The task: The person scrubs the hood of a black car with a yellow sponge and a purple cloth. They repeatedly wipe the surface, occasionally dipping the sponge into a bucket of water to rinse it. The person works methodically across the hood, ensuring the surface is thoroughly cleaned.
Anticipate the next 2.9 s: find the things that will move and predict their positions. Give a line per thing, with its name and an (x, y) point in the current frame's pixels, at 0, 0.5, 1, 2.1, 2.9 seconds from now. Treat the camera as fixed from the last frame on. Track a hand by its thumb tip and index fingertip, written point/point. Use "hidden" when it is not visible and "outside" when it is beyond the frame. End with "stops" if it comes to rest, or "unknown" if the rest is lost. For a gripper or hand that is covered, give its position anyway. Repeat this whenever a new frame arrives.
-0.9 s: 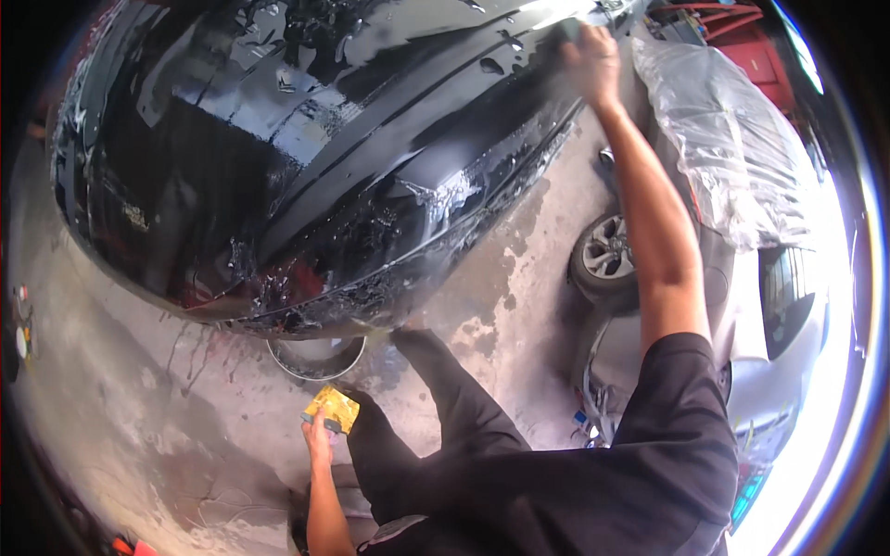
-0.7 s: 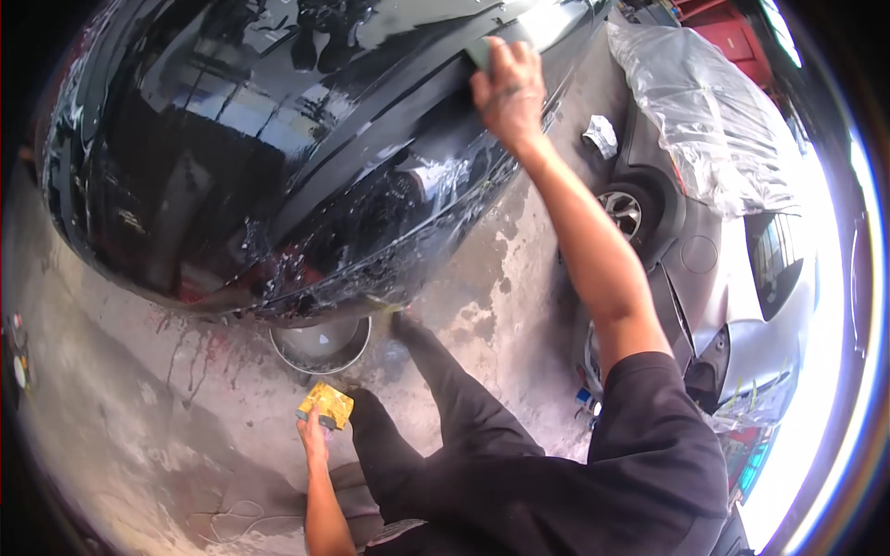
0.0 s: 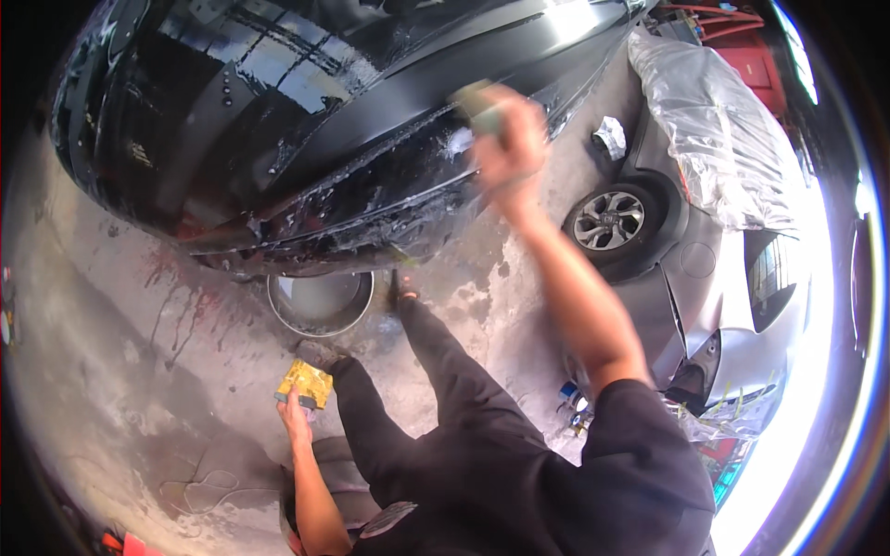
green rectangular pad: (480, 108) (585, 60) (285, 206) (230, 232) (229, 266)
yellow sponge block: (305, 385) (319, 383) (297, 372) (299, 384) (289, 400)
left hand: (290, 384)/(292, 380) (307, 383)/(310, 380) (282, 373)/(284, 370) (288, 387)/(293, 382) (280, 406)/(286, 398)
right hand: (474, 122)/(475, 101) (574, 67)/(589, 54) (299, 226)/(284, 179) (244, 250)/(219, 217) (244, 273)/(212, 255)

